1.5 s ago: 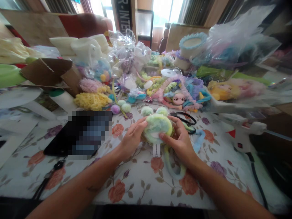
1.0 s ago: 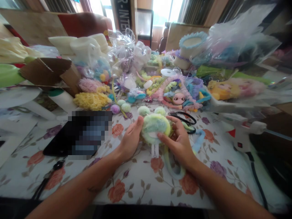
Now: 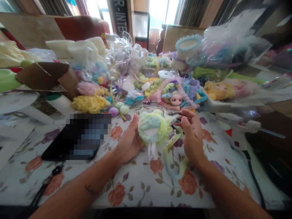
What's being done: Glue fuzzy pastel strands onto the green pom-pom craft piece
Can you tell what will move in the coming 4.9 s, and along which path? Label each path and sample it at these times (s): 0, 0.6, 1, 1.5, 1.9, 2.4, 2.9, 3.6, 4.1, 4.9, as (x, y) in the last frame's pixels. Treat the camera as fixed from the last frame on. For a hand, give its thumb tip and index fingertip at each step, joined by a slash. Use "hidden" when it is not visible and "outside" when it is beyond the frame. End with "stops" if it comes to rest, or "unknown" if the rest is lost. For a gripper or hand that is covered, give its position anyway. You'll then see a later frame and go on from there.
green fuzzy pom-pom craft piece: (153, 128) (152, 130) (153, 130) (157, 128) (155, 127) (155, 131) (155, 132) (154, 135) stops
left hand: (143, 114)/(153, 120) (142, 113)/(158, 123) (162, 143)/(158, 123) (161, 139)/(151, 120) (158, 134)/(154, 123) (155, 133)/(153, 126) (156, 132)/(153, 125) (155, 139)/(154, 129) (155, 144)/(157, 129) (159, 141)/(157, 132)
right hand: (182, 116)/(180, 111) (156, 155)/(149, 129) (160, 135)/(152, 121) (159, 136)/(164, 112) (156, 135)/(163, 115) (153, 138)/(161, 118) (153, 139)/(160, 118) (163, 143)/(155, 136) (155, 147)/(149, 132) (164, 144)/(156, 141)

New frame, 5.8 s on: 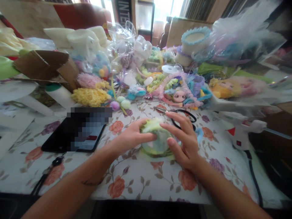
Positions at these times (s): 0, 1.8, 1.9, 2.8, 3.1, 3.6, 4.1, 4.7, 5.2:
green fuzzy pom-pom craft piece: (155, 134) (144, 130) (144, 130) (146, 131) (145, 131) (145, 131) (145, 131) (146, 131) (147, 127)
black-handled scissors: (179, 115) hidden (196, 152) (188, 153) (187, 152) (185, 152) (183, 152) (192, 146) (171, 117)
left hand: (160, 137)/(159, 127) (147, 130)/(149, 117) (146, 132)/(149, 119) (146, 135)/(150, 122) (146, 135)/(151, 124) (146, 135)/(151, 124) (147, 135)/(151, 125) (147, 133)/(150, 124) (148, 123)/(148, 116)

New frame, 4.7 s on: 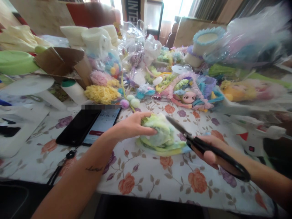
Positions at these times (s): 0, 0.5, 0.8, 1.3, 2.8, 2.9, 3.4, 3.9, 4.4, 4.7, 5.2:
green fuzzy pom-pom craft piece: (156, 130) (157, 127) (164, 122) (166, 123) (164, 125) (164, 125) (171, 123) (170, 126) stops
black-handled scissors: (208, 148) (181, 118) (195, 116) stops
left hand: (159, 132)/(160, 123) (161, 123)/(158, 115) (167, 122)/(162, 113) (161, 118)/(160, 114) unknown
right hand: (199, 154)/(202, 158) (179, 118)/(179, 114) (164, 133)/(169, 109) (166, 131)/(171, 113) (165, 131)/(170, 114) (166, 131)/(170, 114) (171, 132)/(173, 111) (169, 134)/(171, 112) (168, 136)/(170, 113) stops

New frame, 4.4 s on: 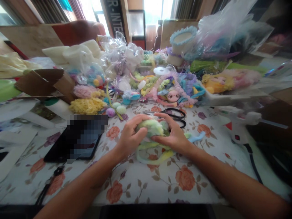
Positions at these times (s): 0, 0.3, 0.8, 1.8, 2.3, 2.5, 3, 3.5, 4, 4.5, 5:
left hand: (147, 127)/(152, 122) (146, 128)/(153, 125) (146, 121)/(154, 123) (158, 131)/(153, 116) (158, 129)/(151, 116) (151, 119)/(154, 119) (155, 124)/(153, 119) (158, 141)/(160, 121) (155, 128)/(155, 115) (143, 117)/(157, 119) (141, 115)/(158, 117)
right hand: (150, 138)/(153, 115) (149, 140)/(152, 116) (149, 138)/(153, 116) (154, 128)/(156, 116) (157, 123)/(159, 114) (158, 121)/(160, 113) (158, 122)/(159, 114) (155, 124)/(155, 112) (149, 137)/(152, 109) (165, 124)/(162, 108) (156, 133)/(156, 108)

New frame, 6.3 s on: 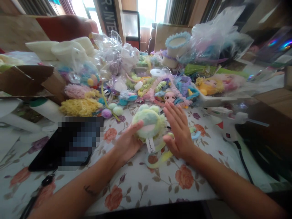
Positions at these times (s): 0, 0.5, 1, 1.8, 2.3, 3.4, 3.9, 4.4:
green fuzzy pom-pom craft piece: (148, 123) (146, 120) (138, 115) (141, 114) (127, 109) (137, 115) (137, 115) (134, 113)
fuzzy yellow, green and blue strand: (163, 159) (163, 159) (163, 159) (163, 159) (168, 160) (166, 156) (168, 158) (205, 122)
left hand: (146, 119)/(148, 113) (150, 131)/(147, 110) (141, 129)/(139, 106) (140, 123)/(140, 113) (130, 113)/(129, 103) (139, 118)/(138, 107) (137, 117)/(135, 105) (135, 116)/(133, 103)
right hand: (161, 139)/(162, 107) (157, 142)/(161, 111) (154, 144)/(150, 126) (145, 152)/(139, 126) (173, 126)/(173, 131) (193, 127)/(203, 143) (189, 121)/(191, 125) (192, 106)/(188, 109)

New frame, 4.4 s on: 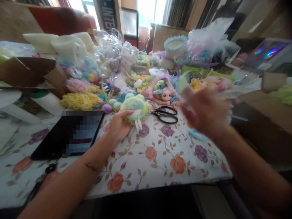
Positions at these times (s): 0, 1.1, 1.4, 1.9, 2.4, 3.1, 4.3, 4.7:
green fuzzy pom-pom craft piece: (134, 108) (134, 107) (133, 107) (136, 109) (136, 109) (139, 108) stops
fuzzy yellow, green and blue strand: (196, 113) (201, 134) (199, 135) (198, 133) (186, 138) (193, 133) (188, 132) (188, 132)
left hand: (135, 110)/(134, 99) (134, 110)/(132, 99) (134, 110)/(133, 100) (136, 111)/(135, 101) (136, 112)/(135, 101) (135, 116)/(137, 101) (137, 113)/(138, 102) (142, 113)/(135, 101)
right hand: (186, 100)/(183, 105) (176, 132)/(167, 131) (166, 125)/(156, 125) (176, 137)/(166, 137) (183, 150)/(171, 139) (153, 138)/(154, 143) (162, 121)/(162, 111) (228, 125)/(247, 128)

